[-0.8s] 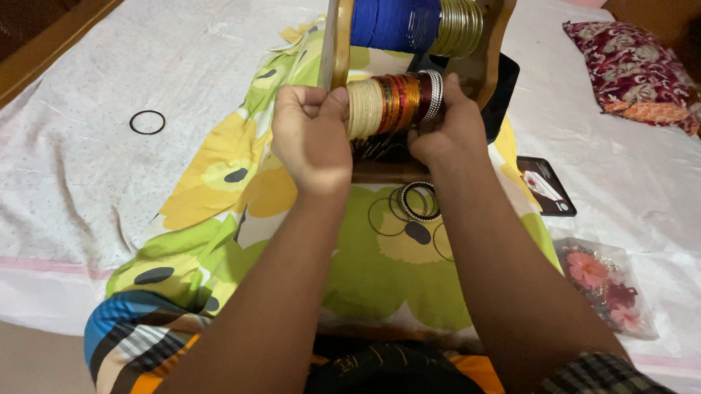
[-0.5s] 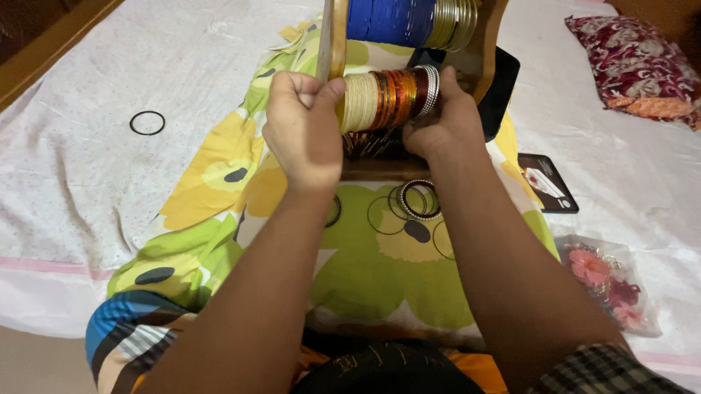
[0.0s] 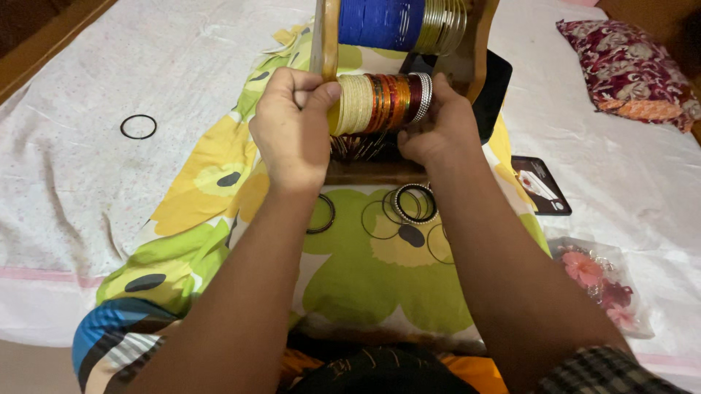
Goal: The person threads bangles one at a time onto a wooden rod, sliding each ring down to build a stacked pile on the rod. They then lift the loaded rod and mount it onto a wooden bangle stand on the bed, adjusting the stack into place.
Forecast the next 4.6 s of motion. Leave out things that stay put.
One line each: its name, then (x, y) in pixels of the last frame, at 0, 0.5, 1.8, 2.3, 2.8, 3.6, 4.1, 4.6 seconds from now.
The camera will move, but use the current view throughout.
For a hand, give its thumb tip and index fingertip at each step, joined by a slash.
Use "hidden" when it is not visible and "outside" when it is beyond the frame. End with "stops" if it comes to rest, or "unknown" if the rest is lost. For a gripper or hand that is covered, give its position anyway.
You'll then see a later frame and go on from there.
rod loaded with cream, orange and maroon bangles: (380, 102) (381, 97) (387, 103) (401, 98) (401, 103) (399, 120) (404, 97) (408, 97)
wooden bangle stand: (399, 81) (399, 80) (403, 81) (408, 83) (406, 90) (402, 100) (403, 88) (404, 89)
left hand: (331, 85)/(320, 87) (338, 73)/(324, 64) (348, 91)/(318, 65) (369, 78)/(319, 61) (374, 78)/(324, 41) (364, 101)/(321, 66) (369, 78)/(330, 54) (363, 74)/(325, 57)
right hand: (442, 76)/(424, 82) (443, 78)/(422, 79) (450, 83)/(432, 80) (450, 77)/(432, 72) (459, 90)/(440, 86) (364, 98)/(359, 84) (367, 69)/(358, 47) (366, 77)/(363, 44)

